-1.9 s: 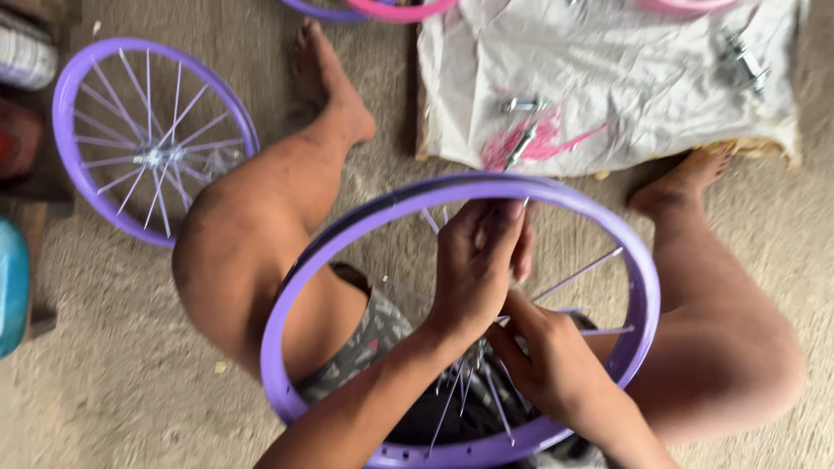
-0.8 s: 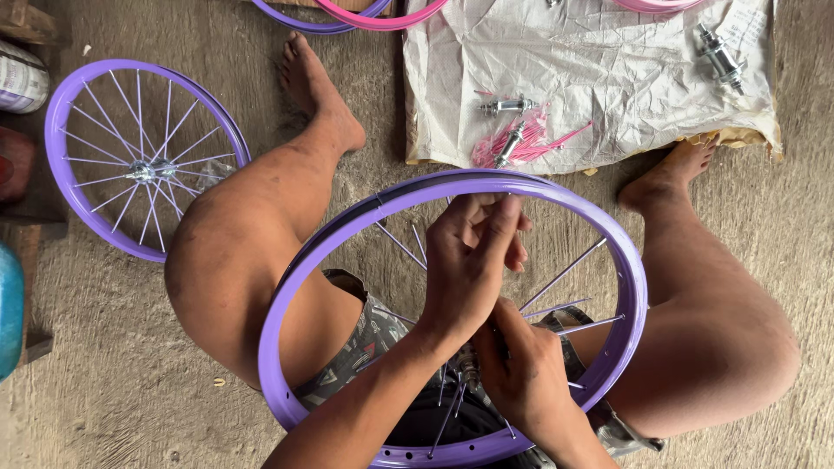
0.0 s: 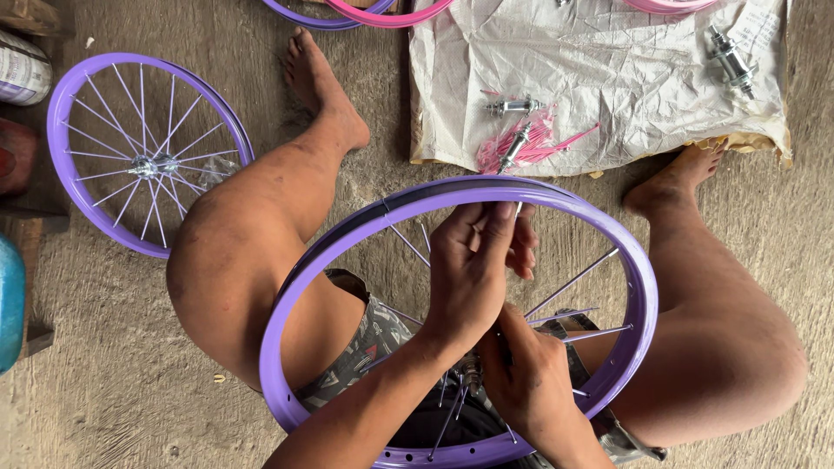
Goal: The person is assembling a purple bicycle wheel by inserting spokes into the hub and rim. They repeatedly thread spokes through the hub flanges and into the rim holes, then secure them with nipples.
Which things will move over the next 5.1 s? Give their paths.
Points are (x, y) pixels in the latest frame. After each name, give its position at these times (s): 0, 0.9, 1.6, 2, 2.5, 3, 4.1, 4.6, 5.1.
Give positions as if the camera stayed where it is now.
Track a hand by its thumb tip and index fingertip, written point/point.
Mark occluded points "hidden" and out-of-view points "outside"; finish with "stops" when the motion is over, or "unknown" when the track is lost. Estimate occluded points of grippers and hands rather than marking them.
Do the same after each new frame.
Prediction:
left hand: (512, 204)/(530, 215) (516, 209)/(539, 226) (513, 209)/(536, 226) (513, 210)/(532, 222) (509, 210)/(534, 229) (513, 212)/(535, 227) (508, 212)/(538, 230) (518, 209)/(532, 218) (480, 295)/(482, 261)
right hand: (485, 337)/(489, 321) (486, 340)/(491, 325) (487, 339)/(491, 321) (488, 339)/(490, 321) (491, 340)/(492, 312) (490, 340)/(492, 314) (494, 339)/(493, 306) (495, 334)/(494, 306) (499, 328)/(496, 293)

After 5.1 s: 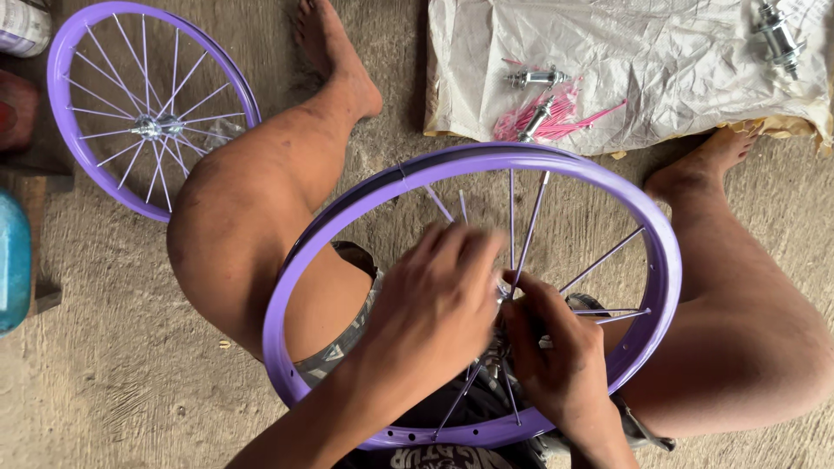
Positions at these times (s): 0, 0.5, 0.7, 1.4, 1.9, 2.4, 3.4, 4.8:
partly laced purple bicycle wheel: (472, 298) (470, 299) (470, 298) (458, 300) (458, 310) (491, 352) (511, 368) (503, 297)
left hand: (494, 275)/(498, 240) (458, 318)/(469, 295) (472, 304)/(460, 286) (478, 292)/(486, 296) (497, 304)/(500, 306) (514, 338)/(516, 340) outside (542, 261)/(539, 268)
right hand: (511, 310)/(510, 274) (508, 306)/(510, 267) (511, 306)/(511, 266) (633, 210)/(623, 205) (640, 301)/(653, 307) (620, 119)/(615, 104) (545, 140)/(569, 137) (625, 147)/(608, 136)

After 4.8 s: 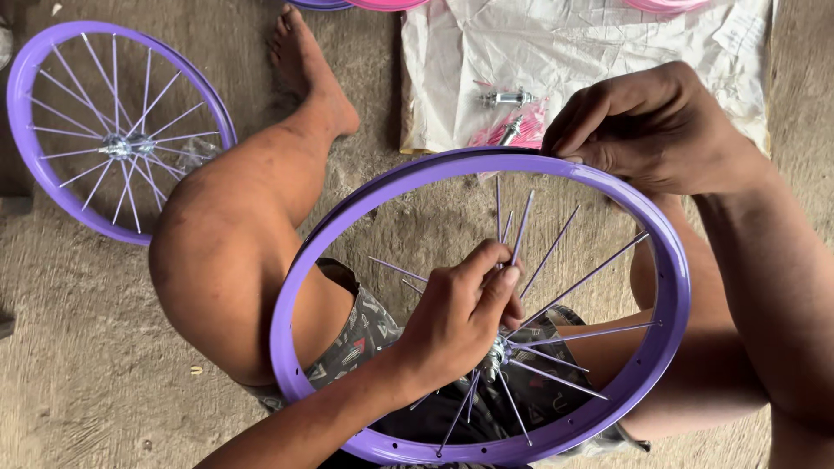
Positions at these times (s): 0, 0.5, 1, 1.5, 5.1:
partly laced purple bicycle wheel: (480, 309) (475, 307) (473, 309) (472, 308) (472, 269)
left hand: (515, 272)/(513, 279) (534, 206)/(560, 211) (529, 205)/(535, 204) (528, 205)/(534, 196) unknown
right hand: (585, 162)/(570, 153) (583, 160)/(566, 146) (582, 164)/(562, 155) (575, 166)/(550, 159) (563, 455)/(547, 430)

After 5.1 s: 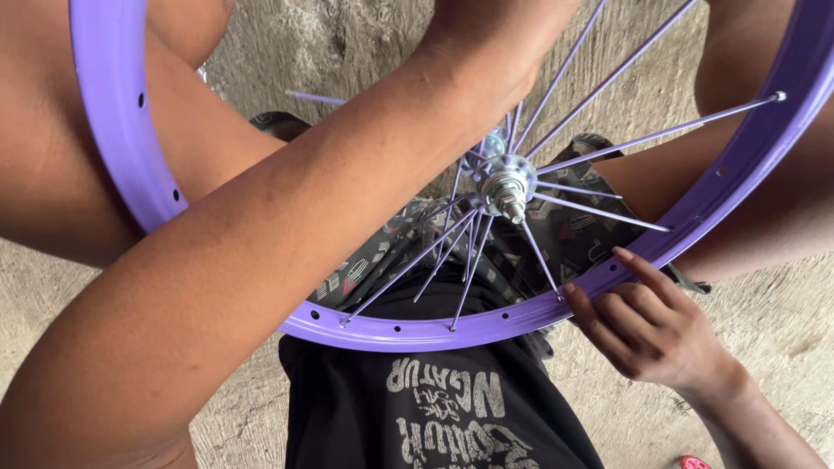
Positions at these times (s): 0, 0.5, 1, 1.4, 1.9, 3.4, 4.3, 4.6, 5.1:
partly laced purple bicycle wheel: (469, 111) (475, 101) (462, 100) (475, 107) (487, 129) (435, 138) (436, 93) (421, 82) (437, 141)
right hand: (580, 307)/(564, 286) (583, 307)/(564, 286) (574, 308)/(560, 284) (571, 315)/(569, 288) (549, 327)/(576, 289) (775, 159)/(792, 135) (797, 242)/(803, 216) (706, 352)/(697, 299) (645, 294)/(694, 270)

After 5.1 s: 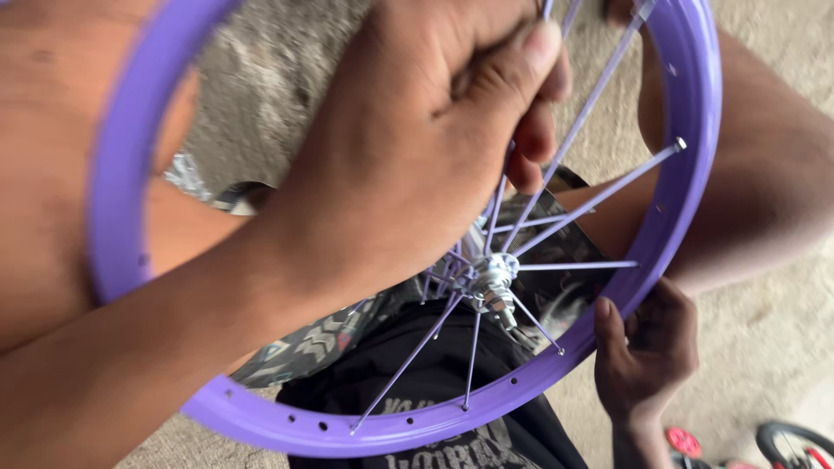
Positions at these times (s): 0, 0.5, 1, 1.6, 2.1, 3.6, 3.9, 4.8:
partly laced purple bicycle wheel: (407, 195) (420, 189) (407, 185) (395, 185) (390, 182) (428, 190) (436, 197) (436, 234)
left hand: (567, 19)/(547, 109) (478, 23)/(496, 82) (469, 24)/(490, 77) (467, 9)/(484, 76) (478, 11)/(491, 65) (473, 1)/(487, 61) (473, 6)/(488, 63) (487, 60)/(494, 115)
right hand: (605, 300)/(643, 275) (596, 298)/(639, 266) (596, 299)/(635, 272) (600, 302)/(637, 274) (577, 363)/(567, 350) (616, 398)/(593, 376) (683, 208)/(659, 180) outside

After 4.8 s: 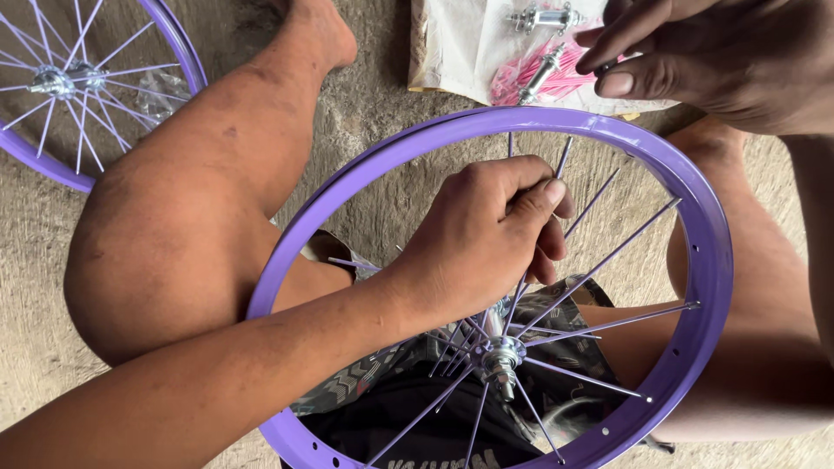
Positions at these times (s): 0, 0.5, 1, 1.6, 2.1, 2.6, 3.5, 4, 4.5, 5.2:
left hand: (564, 188)/(560, 228) (567, 199)/(562, 235) (563, 199)/(567, 230) (569, 205)/(573, 234) (568, 197)/(574, 229) (570, 200)/(572, 234) (579, 197)/(582, 233) stops
right hand: (594, 73)/(589, 62) (597, 98)/(593, 85) (596, 106)/(592, 107) (608, 119)/(610, 119) (604, 119)/(607, 118) (605, 127)/(607, 124) (616, 128)/(612, 118) (614, 123)/(594, 124) (613, 126)/(590, 128) (617, 128)/(592, 131)

